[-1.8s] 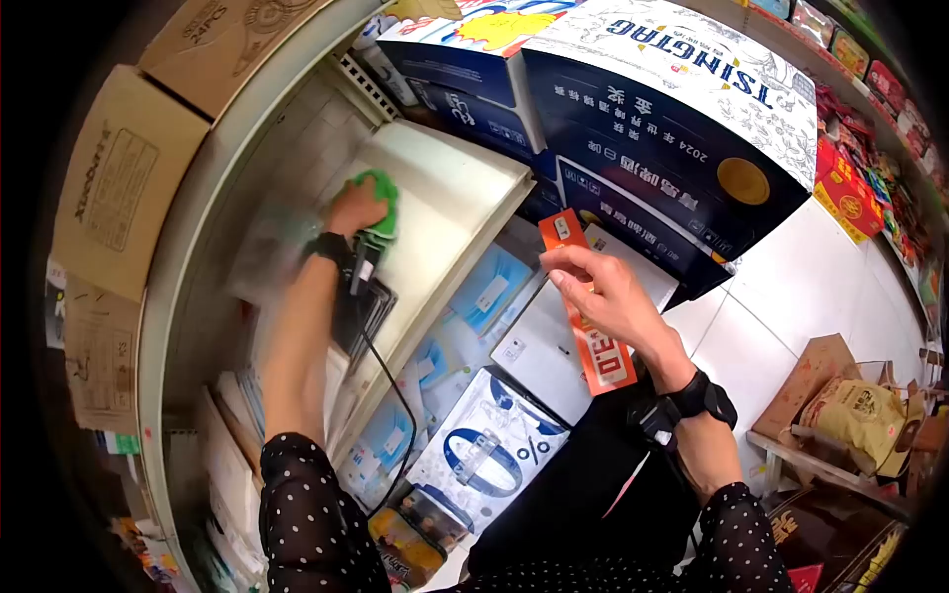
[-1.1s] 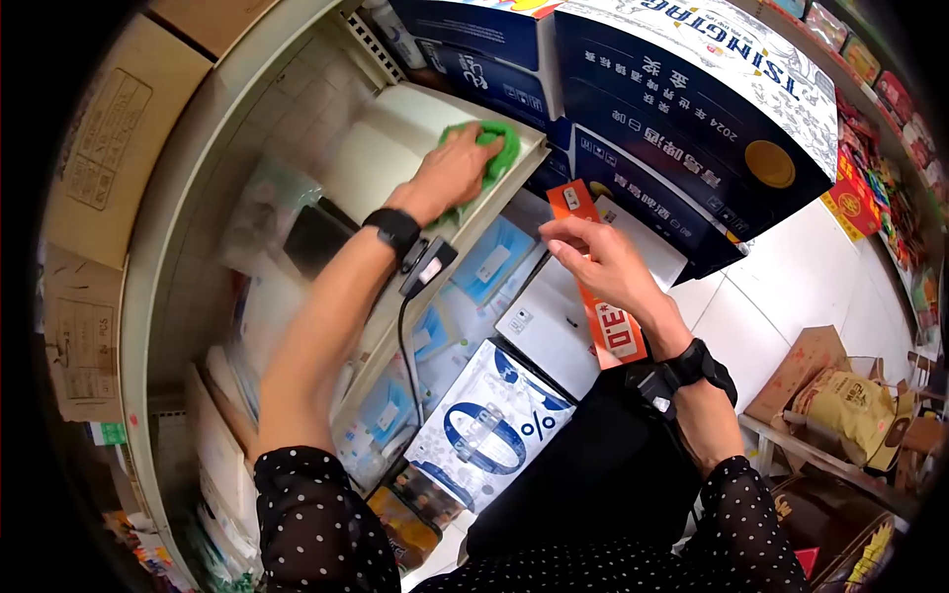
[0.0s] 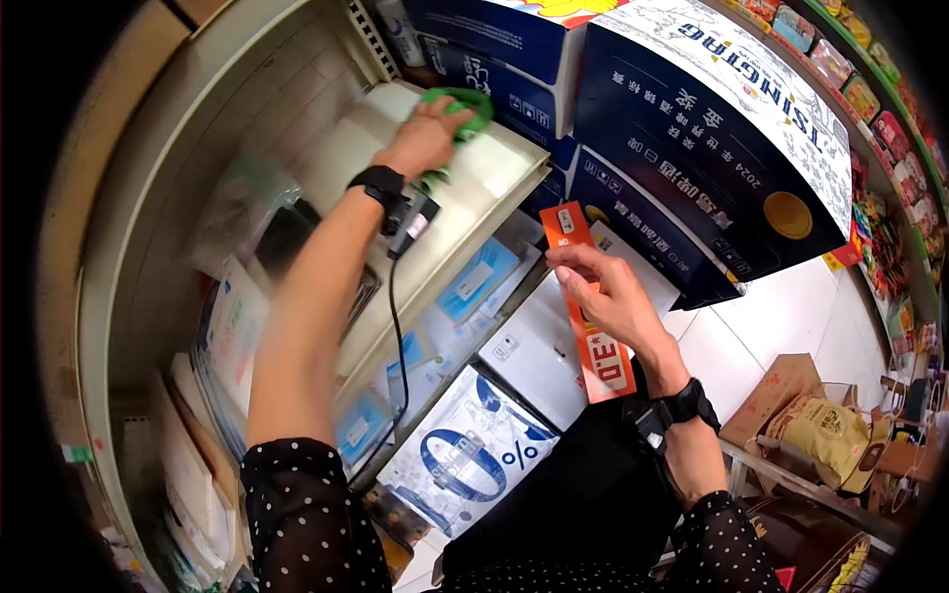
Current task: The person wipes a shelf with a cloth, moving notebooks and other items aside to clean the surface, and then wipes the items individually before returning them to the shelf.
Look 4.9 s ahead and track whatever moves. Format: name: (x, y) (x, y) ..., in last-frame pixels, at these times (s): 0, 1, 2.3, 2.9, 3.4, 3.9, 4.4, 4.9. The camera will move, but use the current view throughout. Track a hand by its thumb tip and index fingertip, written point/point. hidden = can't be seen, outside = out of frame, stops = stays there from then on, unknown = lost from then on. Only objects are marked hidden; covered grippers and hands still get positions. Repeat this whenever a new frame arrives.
green cleaning cloth: (463, 110) (372, 158) (370, 187) (437, 151) (418, 99) (464, 175) (418, 172) (365, 100)
left hand: (440, 143)/(472, 112) (371, 156)/(369, 130) (365, 187)/(373, 150) (426, 160)/(440, 132) (412, 124)/(433, 98) (445, 226)/(488, 192) (415, 217)/(438, 175) (384, 112)/(378, 91)
right hand: (560, 271)/(553, 259) (569, 273)/(560, 257) (557, 272)/(549, 256) (549, 281)/(541, 267) (560, 262)/(551, 246) (545, 261)/(534, 228) (466, 181)/(473, 160) (464, 187)/(474, 150)

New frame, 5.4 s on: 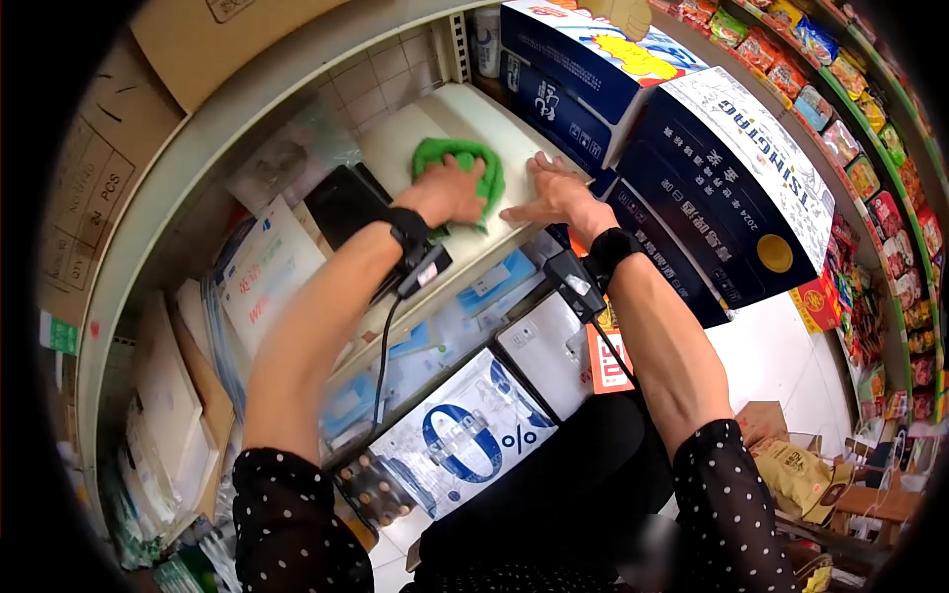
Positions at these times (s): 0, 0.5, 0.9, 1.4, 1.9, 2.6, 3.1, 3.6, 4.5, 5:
green cleaning cloth: (466, 166) (499, 143) (505, 109) (513, 162) (534, 143) (526, 136) (511, 155) (420, 98) (483, 187) (489, 108)
left hand: (476, 204)/(480, 164) (499, 182)/(519, 150) (514, 140)/(518, 116) (518, 219)/(540, 187) (536, 185)/(555, 165) (539, 177)/(562, 155) (506, 196)/(538, 173) (425, 116)/(431, 106) (480, 235)/(489, 212) (472, 128)/(481, 110)
right hand: (508, 222)/(534, 163) (513, 222)/(535, 161) (512, 224)/(547, 149) (515, 223)/(566, 143) (515, 216)/(578, 149) (523, 215)/(574, 151) (514, 219)/(553, 162) stops

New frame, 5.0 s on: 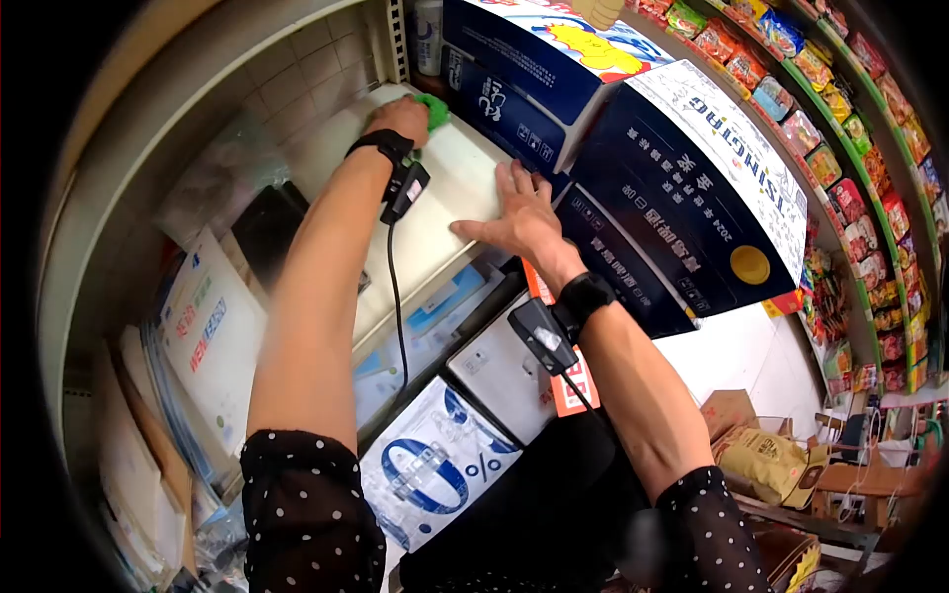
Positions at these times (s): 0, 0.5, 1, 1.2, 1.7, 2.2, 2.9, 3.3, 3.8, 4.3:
green cleaning cloth: (429, 110) (358, 110) (351, 157) (361, 175) (406, 234) (440, 293) (368, 323) (345, 431) (391, 425) (410, 445)
left hand: (409, 133)/(420, 113) (374, 124)/(358, 117) (344, 156)/(334, 147) (350, 173)/(341, 154) (400, 237)/(394, 210) (422, 276)/(424, 259) (335, 402)/(332, 371) (294, 484)/(304, 450) (359, 491)/(367, 465) (363, 488)/(376, 454)
right hand: (462, 234)/(507, 166) (458, 230)/(505, 168) (459, 234)/(504, 168) (459, 233)/(504, 168) (468, 211)/(502, 167) (466, 209)/(501, 167) (481, 212)/(506, 183) (411, 403)/(412, 360) (433, 498)/(430, 450) (448, 484)/(444, 449)

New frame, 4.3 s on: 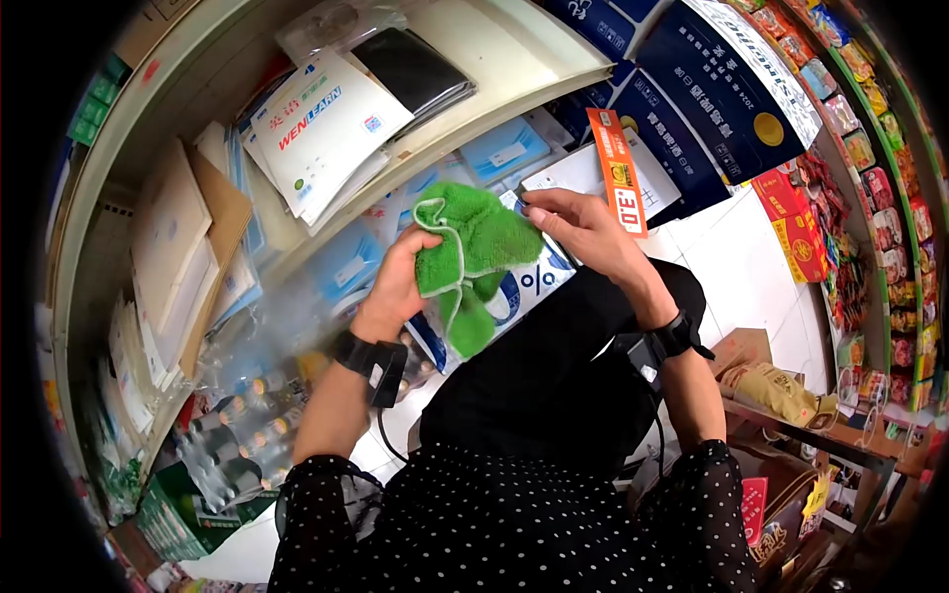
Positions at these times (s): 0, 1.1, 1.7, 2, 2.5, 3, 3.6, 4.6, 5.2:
green cleaning cloth: (470, 255) (455, 274) stops
stack of beige, white and brown paper pads: (181, 245) (181, 245) (186, 245) (217, 272) (249, 291) (330, 204) (526, 20) (523, 23) (519, 14)
left hand: (437, 238)/(457, 212) (130, 309)/(110, 301) (156, 309)/(147, 304) (181, 357)/(178, 346) (227, 373)/(235, 355) (264, 297)/(273, 260) (487, 12)/(499, 23) (512, 27)/(508, 28) (500, 62)/(474, 27)
right hand: (532, 213)/(526, 203) (302, 225)/(303, 205) (238, 194)/(243, 197) (284, 217)/(276, 220) (263, 298)/(268, 267) (425, 231)/(412, 189) (658, 33)/(628, 29) (618, 47)/(608, 52) (564, 58)/(547, 60)

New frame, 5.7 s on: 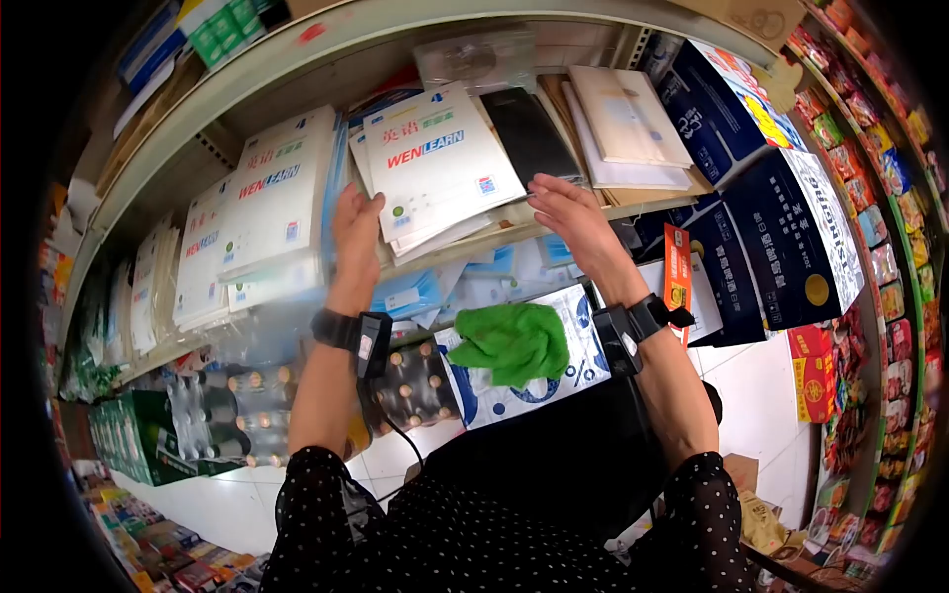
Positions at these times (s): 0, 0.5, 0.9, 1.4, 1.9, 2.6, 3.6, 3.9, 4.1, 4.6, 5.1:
bunch of white WENLEARN exercise books: (436, 160) (429, 162) (437, 142) (432, 157) (437, 153) (455, 166) (477, 215) (465, 191) (440, 128) (415, 138) (265, 168)
left hand: (377, 199)/(358, 185) (382, 192)/(371, 177) (362, 159)/(373, 156) (380, 174)/(378, 161) (392, 174)/(383, 159) (425, 193)/(418, 172) (432, 235)/(439, 222) (434, 208)/(435, 177) (399, 120)/(413, 83) (390, 126)/(402, 104) (225, 182)/(241, 183)
right hand: (542, 189)/(534, 180) (506, 183)/(509, 172) (540, 162)/(526, 153) (523, 190)/(515, 181) (517, 207)/(515, 195) (553, 197)/(537, 201) (531, 251)/(531, 213) (522, 255)/(522, 227) (518, 235)/(520, 218) (561, 262)/(548, 252) (572, 261)/(560, 254)

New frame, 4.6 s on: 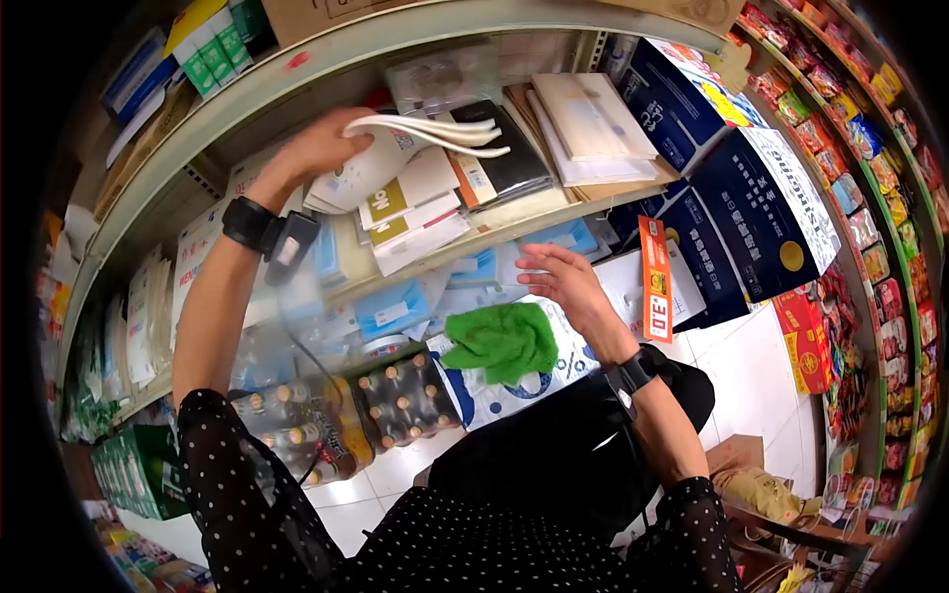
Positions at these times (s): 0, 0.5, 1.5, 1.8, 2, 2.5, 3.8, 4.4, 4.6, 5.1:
bunch of white WENLEARN exercise books: (393, 153) (251, 192) (287, 188) stops
plastic-wrapped spiral notebooks: (443, 79) (443, 79) (443, 79) (443, 79) (447, 77) (439, 76) (629, 98) (613, 113) stops
left hand: (369, 144)/(379, 123) (217, 206)/(232, 207) (312, 132)/(300, 105) (412, 79)/(408, 41) (427, 80)/(415, 42) (423, 83)/(414, 50) (627, 95)/(628, 105) (588, 117)/(579, 108) (467, 110)/(458, 102) (367, 161)/(371, 165)
right hand: (539, 256)/(526, 249) (549, 255)/(537, 250) (562, 248)/(549, 242) (584, 243)/(570, 235) (605, 243)/(592, 235) (596, 243)/(585, 234) (601, 248)/(591, 239) (600, 256)/(590, 248) stops

